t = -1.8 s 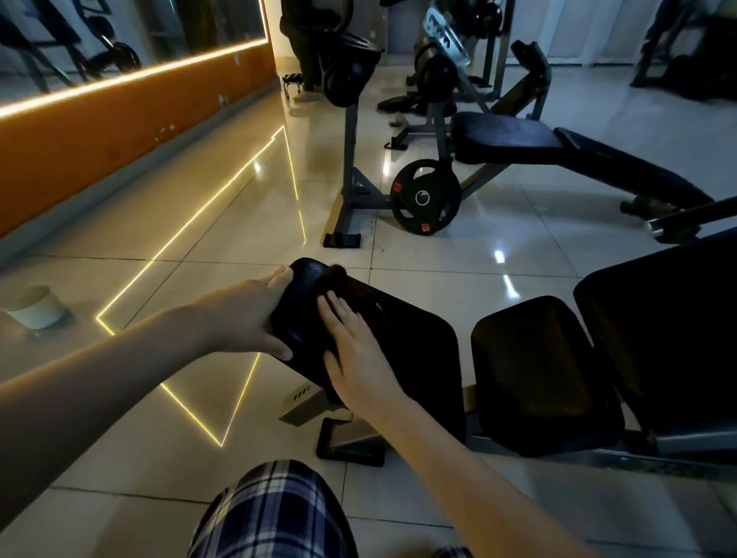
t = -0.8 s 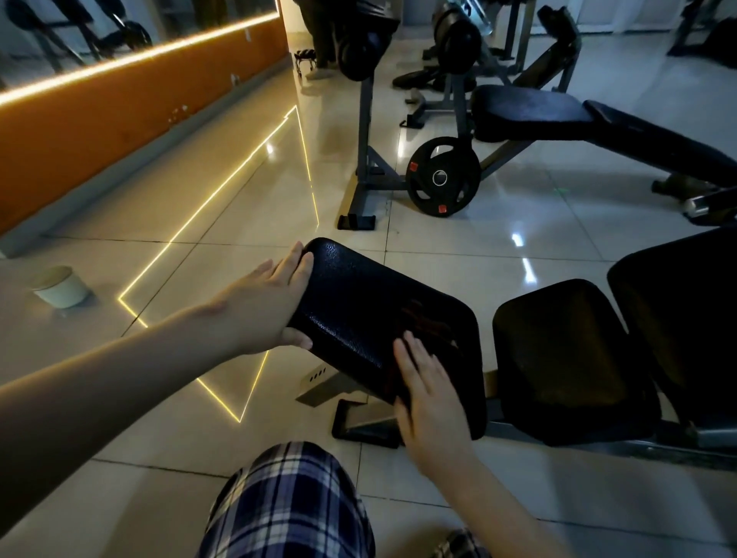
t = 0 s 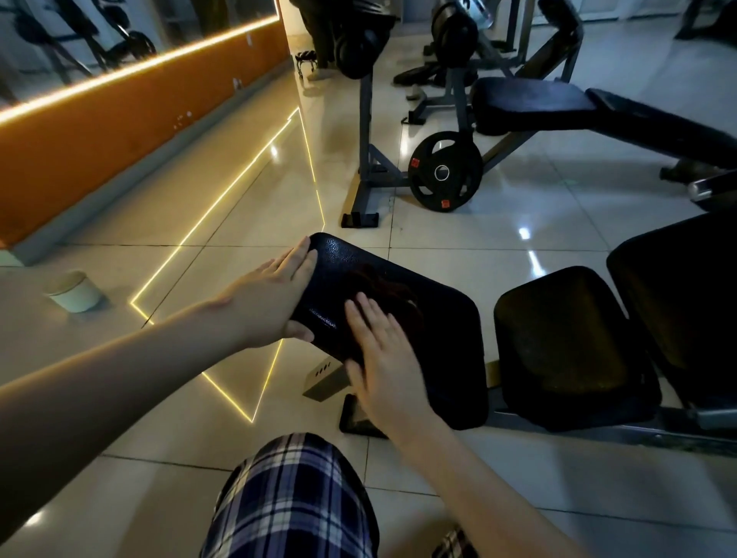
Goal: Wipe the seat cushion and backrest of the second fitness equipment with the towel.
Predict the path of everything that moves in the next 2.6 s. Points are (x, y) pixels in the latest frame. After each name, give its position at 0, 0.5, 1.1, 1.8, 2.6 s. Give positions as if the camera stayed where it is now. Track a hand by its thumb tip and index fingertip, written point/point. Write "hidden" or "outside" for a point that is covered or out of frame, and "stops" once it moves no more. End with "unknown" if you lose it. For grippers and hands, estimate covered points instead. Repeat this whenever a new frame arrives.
dark maroon towel: (386, 306) (474, 365) (426, 325) (389, 303) (339, 313)
left hand: (319, 333)/(315, 243) (319, 339)/(316, 245) (316, 335)/(308, 244) (348, 329)/(332, 242) (350, 241)/(358, 256)
right hand: (349, 356)/(351, 302) (432, 365)/(446, 328) (396, 346)/(397, 297) (383, 299)/(364, 278) (376, 274)/(378, 267)

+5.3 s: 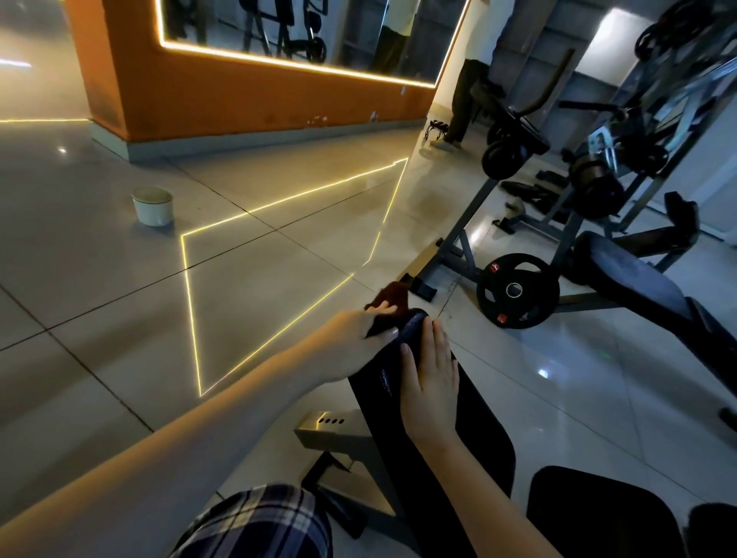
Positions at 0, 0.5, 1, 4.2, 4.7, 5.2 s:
dark maroon towel: (387, 304) (372, 332) (365, 441) hidden (404, 524) (388, 480)
left hand: (387, 325)/(390, 301) (409, 350)/(385, 297) (438, 496)/(400, 445) unknown
right hand: (409, 349)/(428, 313) (415, 337)/(424, 313) (421, 342)/(419, 325) unknown

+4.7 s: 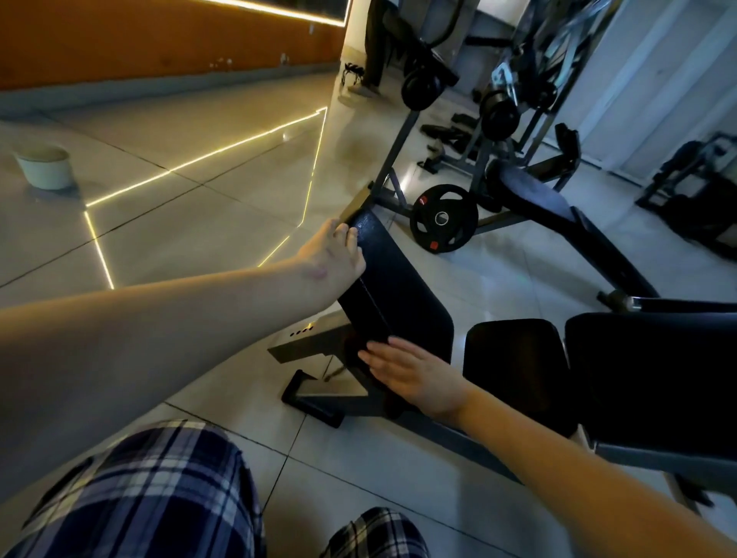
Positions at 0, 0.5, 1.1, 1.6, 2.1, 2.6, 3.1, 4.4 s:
dark maroon towel: (378, 370) (361, 339) (355, 329) (392, 408) (404, 415) (393, 392) (444, 396) (433, 313)
left hand: (330, 274)/(357, 244) (335, 282)/(375, 247) (337, 287)/(374, 247) (342, 297)/(382, 254) (343, 298)/(391, 265) (350, 296)/(393, 263) (363, 322)/(392, 275) (372, 342)/(408, 286)
right hand: (410, 384)/(378, 367) (390, 353)/(358, 336) (384, 331)/(354, 316) (420, 412)/(388, 399) (443, 431)/(413, 417) (414, 404)/(396, 398) (453, 400)/(449, 374) (425, 323)/(434, 306)

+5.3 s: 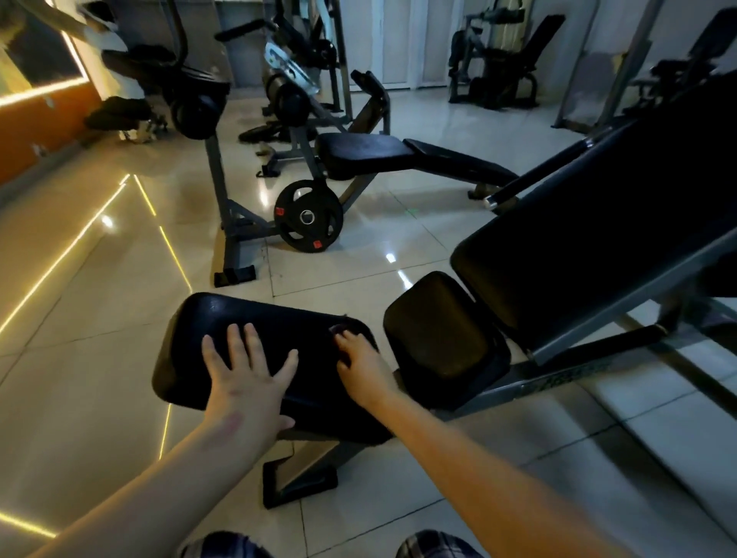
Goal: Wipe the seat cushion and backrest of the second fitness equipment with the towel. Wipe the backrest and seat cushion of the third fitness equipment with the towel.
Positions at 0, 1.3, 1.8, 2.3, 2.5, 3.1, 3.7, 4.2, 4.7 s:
dark maroon towel: (346, 341) (482, 386) (506, 367) (479, 437) (536, 424) (645, 98) hidden hidden hidden
left hand: (295, 410)/(291, 335) (472, 350)/(467, 313) (483, 352)/(470, 313) (490, 366)/(480, 330) (570, 352)/(543, 367) (674, 106)/(617, 130) unknown
right hand: (339, 359)/(334, 329) (450, 414)/(470, 380) (481, 390)/(502, 357) (474, 444)/(475, 400) (548, 387)/(544, 361) (701, 44)/(653, 102) unknown

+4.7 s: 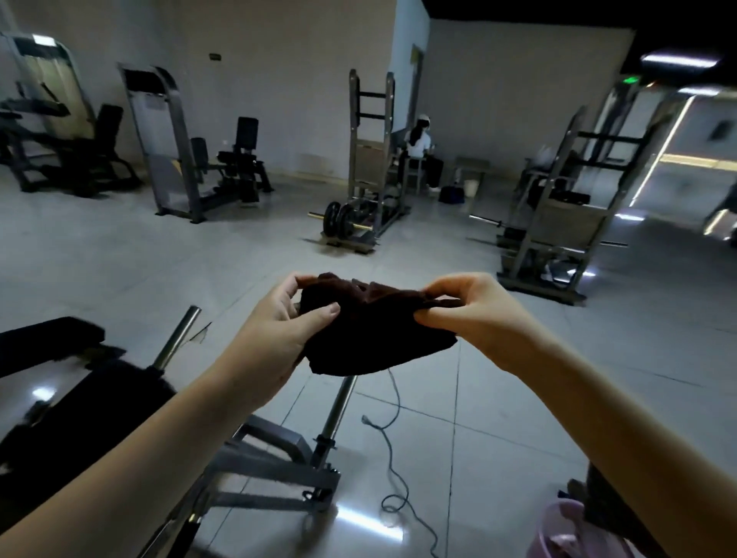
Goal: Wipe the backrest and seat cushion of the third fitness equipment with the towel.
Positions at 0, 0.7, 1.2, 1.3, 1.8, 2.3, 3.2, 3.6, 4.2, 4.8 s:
dark maroon towel: (374, 328) (465, 198) (456, 184) (446, 188) (398, 162) (366, 163) (323, 143) (302, 144) (222, 130) (150, 115)
left hand: (335, 306)/(337, 289) (432, 179)/(431, 179) (435, 150)/(434, 153) (430, 152)/(431, 153) (379, 148)/(387, 155) (341, 133)/(347, 142) (304, 116)/(310, 119) (283, 120)/(283, 127) (199, 105)/(190, 112) (161, 112)/(131, 107)
right hand: (418, 316)/(410, 308) (495, 179)/(491, 183) (477, 165)/(476, 168) (465, 169)/(467, 170) (413, 150)/(419, 157) (373, 144)/(381, 148) (325, 143)/(323, 143) (302, 135)/(301, 132) (220, 109)/(222, 107) (140, 102)/(141, 100)

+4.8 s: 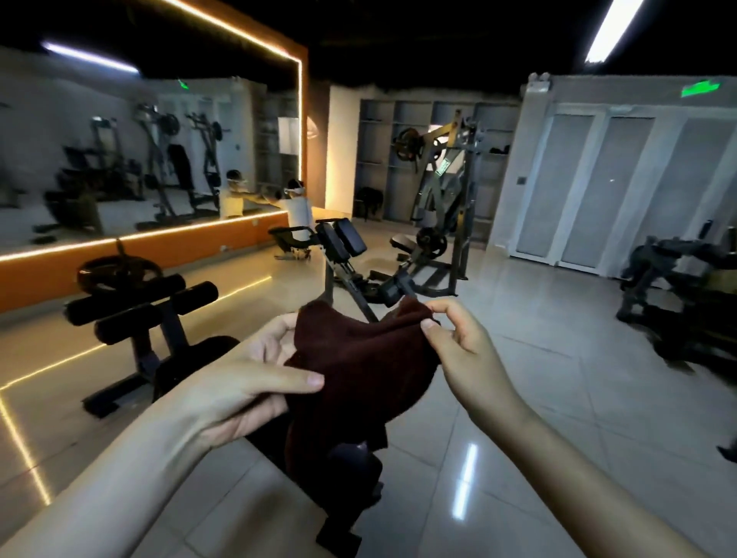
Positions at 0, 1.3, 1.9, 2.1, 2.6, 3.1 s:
dark maroon towel: (355, 374) (178, 282) (100, 227) (85, 234) outside outside
left hand: (327, 403)/(336, 325) (131, 270)/(141, 269) (52, 210)/(58, 218) (25, 214)/(39, 222) outside outside
right hand: (422, 319)/(408, 316) (198, 251)/(193, 249) (108, 194)/(106, 202) (81, 197)/(79, 204) outside outside

